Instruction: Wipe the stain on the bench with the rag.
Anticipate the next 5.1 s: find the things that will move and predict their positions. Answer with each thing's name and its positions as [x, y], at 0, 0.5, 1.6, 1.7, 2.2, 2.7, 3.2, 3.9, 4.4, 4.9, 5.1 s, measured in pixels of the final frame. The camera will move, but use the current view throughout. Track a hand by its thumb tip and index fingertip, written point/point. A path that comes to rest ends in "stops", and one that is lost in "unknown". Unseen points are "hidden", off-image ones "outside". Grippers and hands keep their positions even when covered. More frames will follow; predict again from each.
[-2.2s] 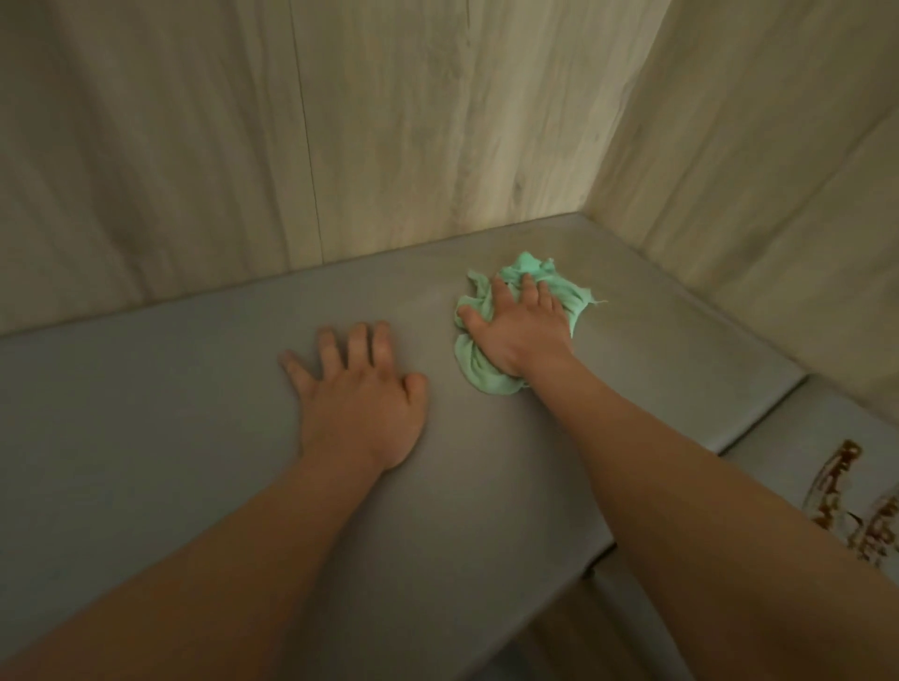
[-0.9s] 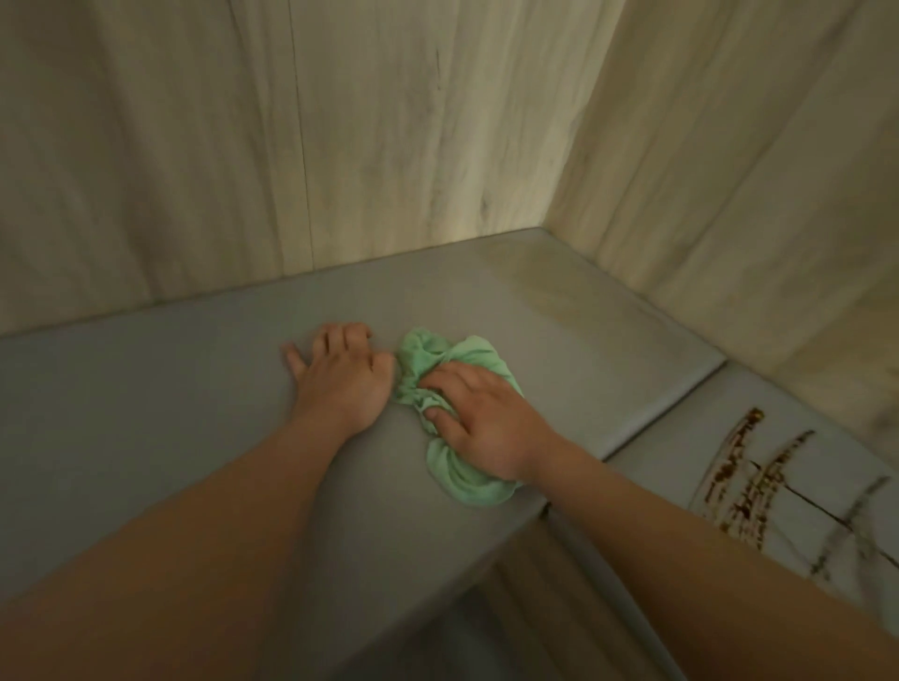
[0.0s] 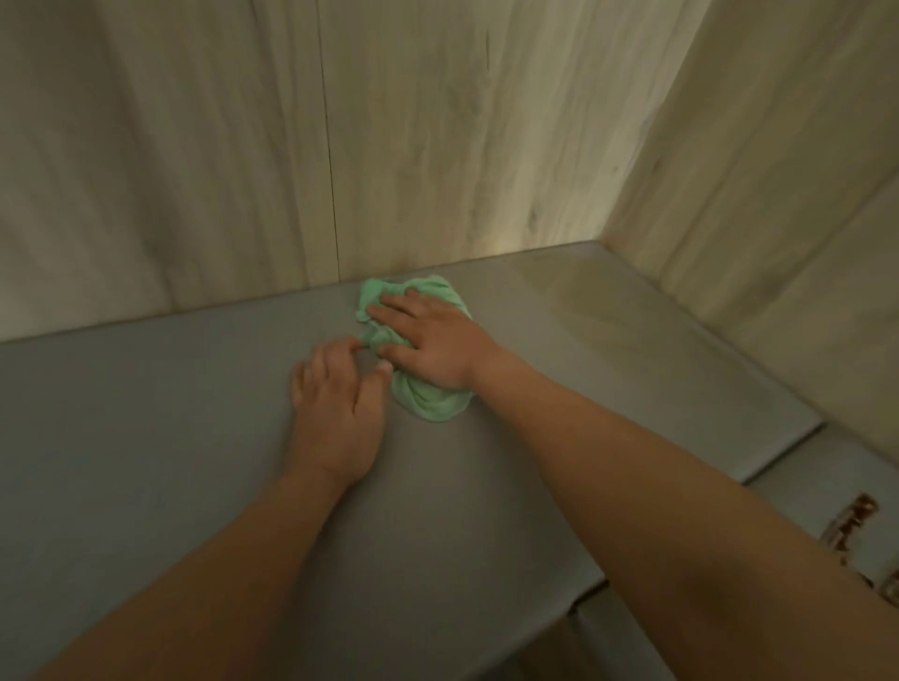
light green rag: [417, 344] [496, 293] [621, 293] [639, 307] [735, 391] [681, 397] [577, 315] [497, 432] [591, 380] [703, 341] [715, 391]
left hand: [379, 365]/[361, 349] [489, 322]/[463, 307] [501, 326]/[470, 309] [502, 324]/[470, 309] [494, 326]/[472, 310] [500, 329]/[475, 319] [491, 322]/[471, 305] [447, 357]/[456, 337] [622, 361]/[596, 360] [644, 346]/[663, 362] [577, 383]/[570, 406]
right hand: [383, 347]/[377, 305] [458, 290]/[467, 261] [588, 273]/[633, 271] [605, 286]/[651, 284] [698, 357]/[756, 361] [637, 354]/[708, 369] [553, 300]/[559, 282] [478, 408]/[458, 405] [616, 332]/[575, 351] [703, 331]/[684, 326] [706, 384]/[717, 374]

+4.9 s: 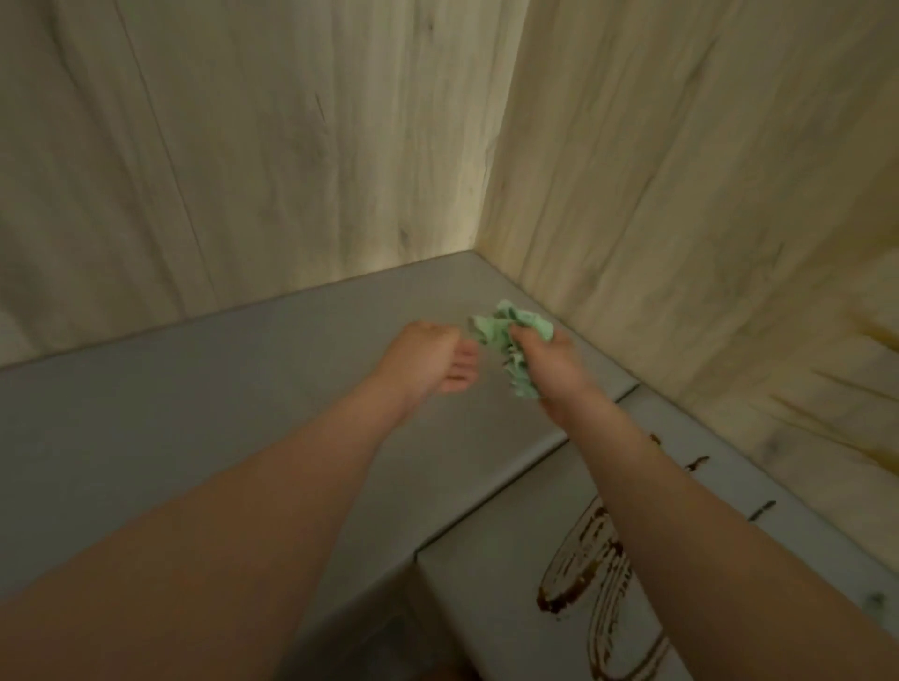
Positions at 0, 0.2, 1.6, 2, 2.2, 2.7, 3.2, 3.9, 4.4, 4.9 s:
light green rag: [515, 338] [550, 377] [504, 283] [445, 264] [455, 257] [322, 297] [351, 354] [366, 422] [289, 449] [244, 476]
left hand: [457, 348]/[476, 359] [421, 383]/[409, 403] [285, 363]/[260, 351] [283, 364]/[258, 347] [282, 365]/[257, 347] [269, 349]/[261, 348] [231, 410]/[214, 383] [235, 413]/[213, 383] [216, 451]/[223, 435] [167, 489]/[171, 487]
right hand: [513, 331]/[502, 328] [538, 372]/[555, 362] [485, 283]/[511, 276] [438, 268]/[450, 258] [444, 264]/[469, 257] [322, 313]/[328, 301] [369, 367]/[361, 352] [394, 441]/[379, 410] [297, 472]/[295, 433] [274, 443]/[209, 455]

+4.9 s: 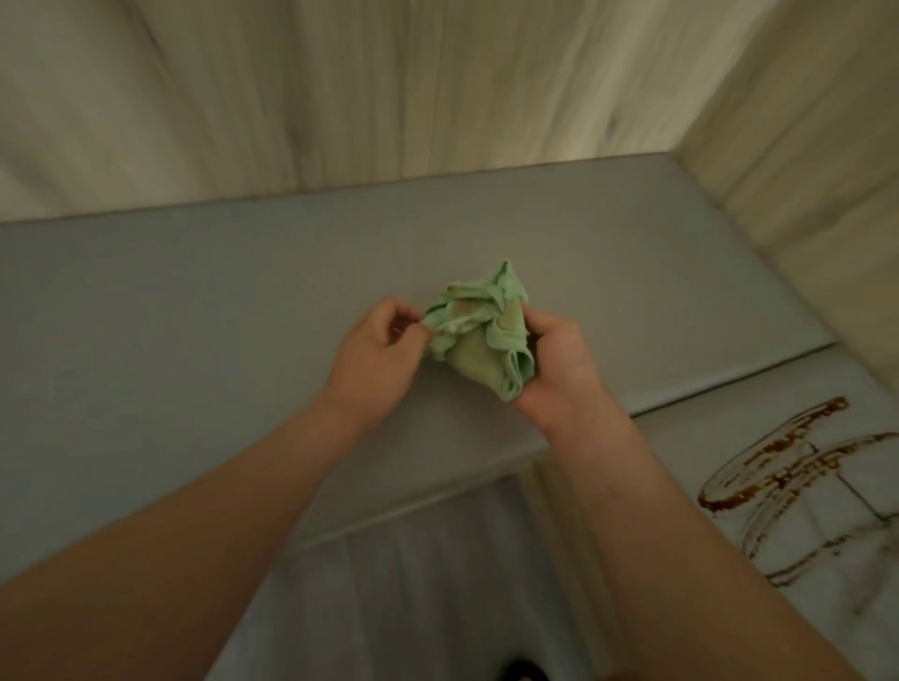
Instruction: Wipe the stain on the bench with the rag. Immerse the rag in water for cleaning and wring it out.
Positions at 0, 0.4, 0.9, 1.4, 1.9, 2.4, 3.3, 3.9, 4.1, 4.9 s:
light green rag: [482, 329] [455, 306] hidden hidden hidden hidden hidden hidden hidden hidden
left hand: [422, 324]/[422, 323] [463, 349]/[403, 274] unknown
right hand: [507, 307]/[463, 304] [488, 227]/[412, 271] unknown

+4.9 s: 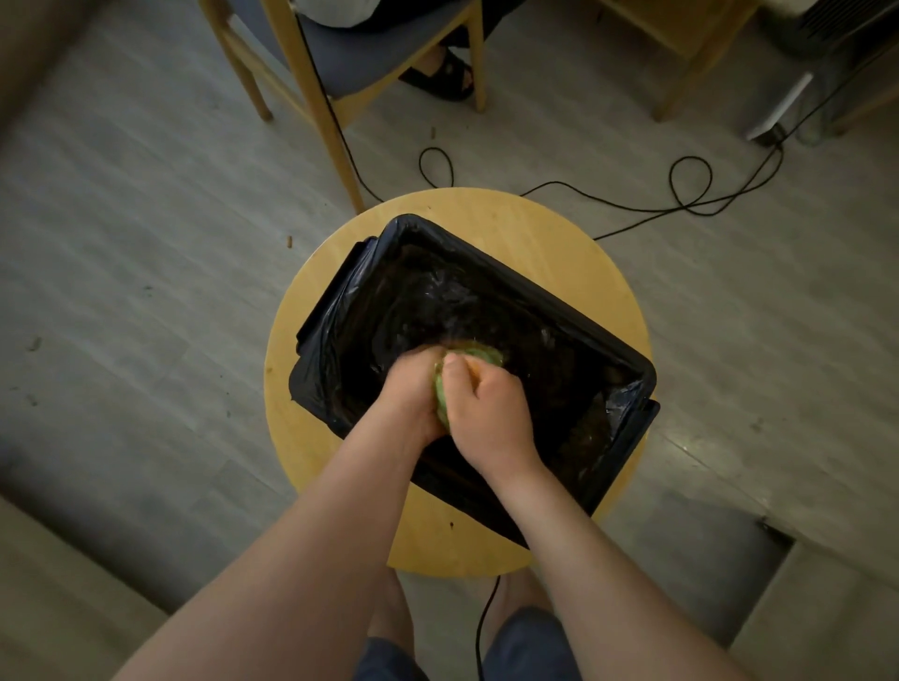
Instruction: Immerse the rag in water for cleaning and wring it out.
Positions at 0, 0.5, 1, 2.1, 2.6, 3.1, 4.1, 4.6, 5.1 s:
light green rag: [452, 376] [468, 364] [459, 361] [463, 360] [459, 352] [457, 375] [453, 369] [475, 375] [447, 371]
left hand: [447, 364]/[464, 366] [445, 354]/[444, 348] [439, 364]/[453, 370] [466, 337]/[478, 363] [436, 352]/[454, 350] [415, 383]/[451, 352] [453, 355]/[465, 359] [441, 348]/[445, 339] [450, 381]/[446, 394]
right hand: [456, 356]/[452, 405] [507, 347]/[518, 352] [443, 368]/[444, 411] [452, 374]/[449, 411] [526, 375]/[521, 366] [515, 351]/[510, 377] [440, 380]/[447, 417] [519, 349]/[533, 340] [441, 374]/[439, 420]

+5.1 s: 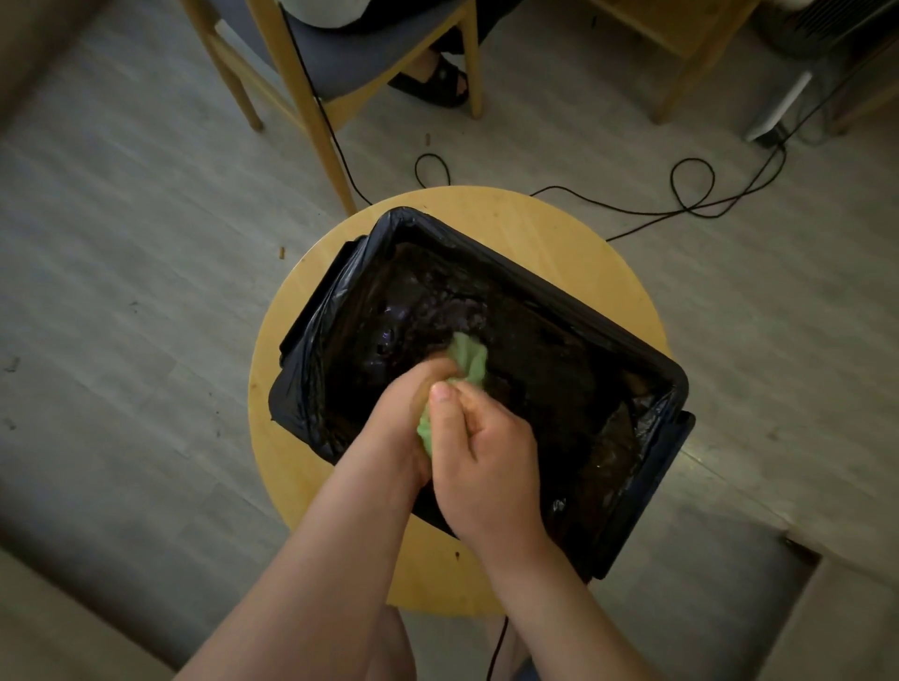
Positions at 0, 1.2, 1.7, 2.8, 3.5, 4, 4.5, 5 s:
light green rag: [451, 382] [440, 361] [464, 395] [467, 395] [441, 381] [478, 407] [471, 411] [486, 399]
left hand: [453, 393]/[450, 408] [443, 352]/[462, 373] [465, 390]/[488, 390] [461, 396]/[490, 396] unknown
right hand: [444, 386]/[443, 440] [431, 369]/[428, 412] [489, 350]/[478, 392] [502, 338]/[487, 366] [428, 376]/[420, 431] [526, 376]/[534, 368] [494, 370]/[494, 374] [507, 345]/[497, 370]

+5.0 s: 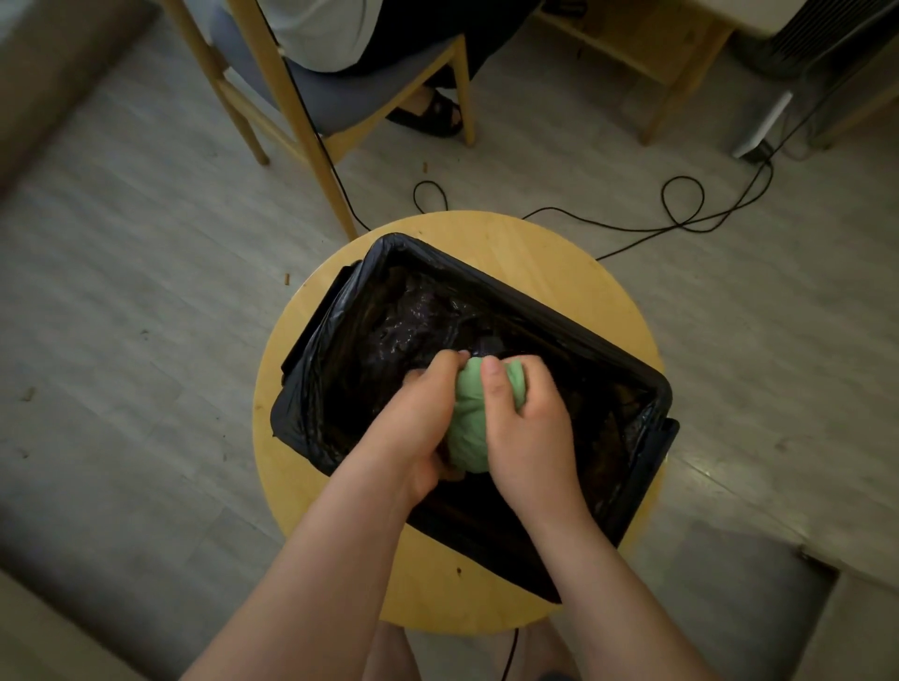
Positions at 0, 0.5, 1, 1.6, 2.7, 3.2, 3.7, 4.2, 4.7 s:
light green rag: [476, 410] [478, 423] [461, 408] [476, 401] [478, 431] [472, 421] [471, 423] [483, 411] [491, 391]
left hand: [472, 352]/[483, 377] [463, 371]/[477, 389] [449, 362]/[478, 382] [471, 349]/[468, 372] [444, 432]/[462, 403] [497, 367]/[472, 406] [490, 477]/[481, 456] [464, 388]/[463, 378] [473, 398]/[450, 383]
right hand: [493, 357]/[485, 382] [501, 355]/[516, 359] [449, 448]/[462, 375] [484, 432]/[498, 428] [481, 480]/[496, 469] [504, 402]/[508, 393] [517, 400]/[502, 389] [475, 453]/[495, 447] [491, 415]/[503, 351]

